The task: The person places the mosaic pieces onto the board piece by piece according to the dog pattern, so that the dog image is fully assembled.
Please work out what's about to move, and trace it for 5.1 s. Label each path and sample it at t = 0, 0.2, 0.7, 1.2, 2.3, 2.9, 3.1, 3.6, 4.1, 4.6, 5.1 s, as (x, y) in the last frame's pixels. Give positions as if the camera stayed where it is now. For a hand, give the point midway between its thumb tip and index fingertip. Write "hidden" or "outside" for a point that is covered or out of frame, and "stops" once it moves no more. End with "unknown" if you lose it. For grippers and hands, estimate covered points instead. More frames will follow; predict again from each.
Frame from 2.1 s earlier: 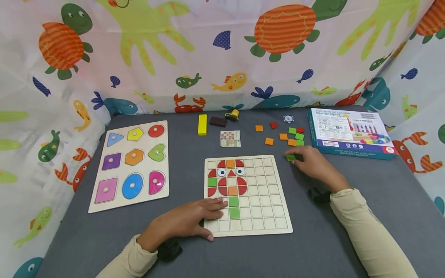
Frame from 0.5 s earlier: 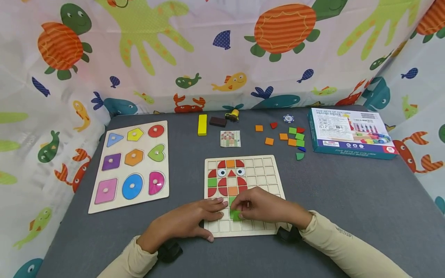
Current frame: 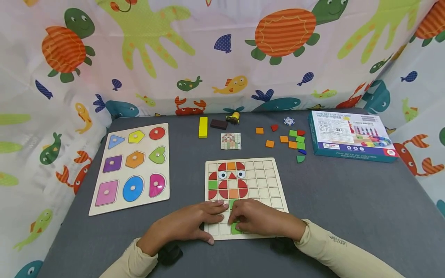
orange square tile: (270, 144) (270, 144) (270, 144) hidden (264, 157) (245, 202) stops
right hand: (234, 224) (234, 224) (248, 187) (262, 148) (264, 155) (245, 197) (244, 199) (245, 197) (278, 155) (292, 144) (289, 145)

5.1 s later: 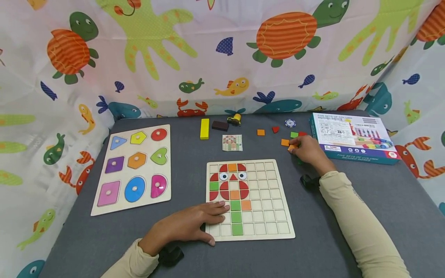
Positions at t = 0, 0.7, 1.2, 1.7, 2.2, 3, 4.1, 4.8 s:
orange square tile: (291, 148) (271, 170) (246, 211) (247, 216) stops
red quarter-circle tile: (275, 130) (275, 130) (275, 130) (275, 130) (275, 130) (275, 130) (275, 129) (271, 138)
right hand: (291, 146) (271, 167) (246, 207) (246, 202) (273, 151) (287, 139) (273, 129) (270, 138)

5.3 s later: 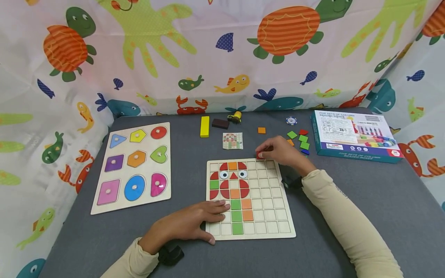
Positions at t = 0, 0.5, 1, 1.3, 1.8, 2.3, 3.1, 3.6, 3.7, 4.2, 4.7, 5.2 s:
red quarter-circle tile: (259, 156) (252, 173) stops
green square tile: (305, 145) (305, 145) (305, 145) (301, 146) (297, 148) (296, 153) (254, 182) stops
red quarter-circle tile: (304, 132) (304, 132) (304, 132) (304, 132) (304, 132) (304, 132) (304, 132) (304, 132) (304, 132) (299, 136) (295, 139) (285, 141)
green square tile: (303, 138) (303, 138) (303, 138) (303, 138) (303, 138) (303, 138) (303, 138) (303, 138) (303, 138) (300, 145) (298, 152) (298, 152)
right hand: (259, 153) (249, 171) (265, 155) (286, 145) (295, 147) (293, 154) (252, 179) (258, 168) (264, 160) (291, 134) (296, 139) (285, 145)

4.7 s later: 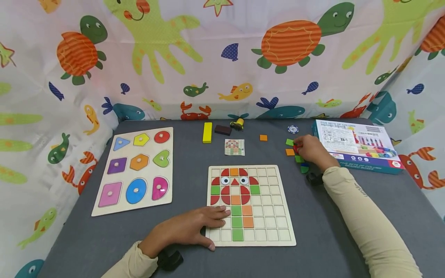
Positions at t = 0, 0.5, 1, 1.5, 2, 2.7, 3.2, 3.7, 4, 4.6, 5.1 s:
red quarter-circle tile: (296, 146) (287, 148) (263, 181) (256, 198) stops
orange square tile: (290, 152) (290, 152) (290, 152) (290, 152) (290, 152) (285, 152) (283, 164) (262, 196) (258, 209) stops
right hand: (297, 147) (286, 152) (262, 178) (255, 197) (257, 193) (284, 152) (281, 164) (261, 195) (257, 206) (254, 183) (262, 141)

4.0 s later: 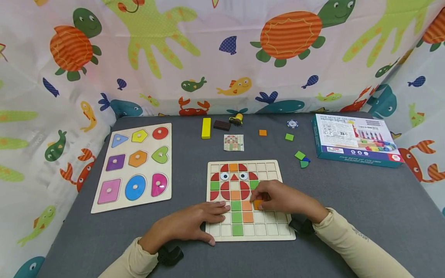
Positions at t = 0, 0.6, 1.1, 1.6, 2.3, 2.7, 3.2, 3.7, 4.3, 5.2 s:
orange square tile: (263, 132) (263, 132) (263, 133) (261, 140) (263, 181) (260, 216) stops
right hand: (257, 202) (254, 178) (261, 137) (261, 139) (262, 179) (260, 211) (258, 213) (258, 215) (290, 173) (299, 167)

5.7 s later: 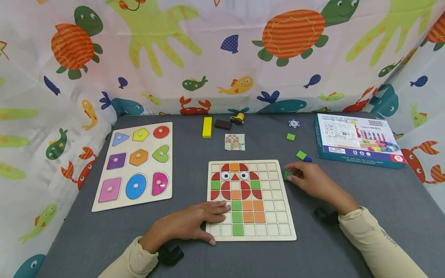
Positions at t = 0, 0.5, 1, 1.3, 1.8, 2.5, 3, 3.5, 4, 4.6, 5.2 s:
dark green quarter-circle tile: (286, 175) (268, 198) (267, 206) stops
green square tile: (301, 155) (301, 155) (301, 155) (301, 155) (300, 157) (298, 162) (288, 179) (272, 212) (270, 217) stops
right hand: (287, 174) (268, 196) (267, 203) (267, 198) (295, 159) (295, 162) (287, 176) (271, 209) (268, 213) (276, 169) (288, 134)

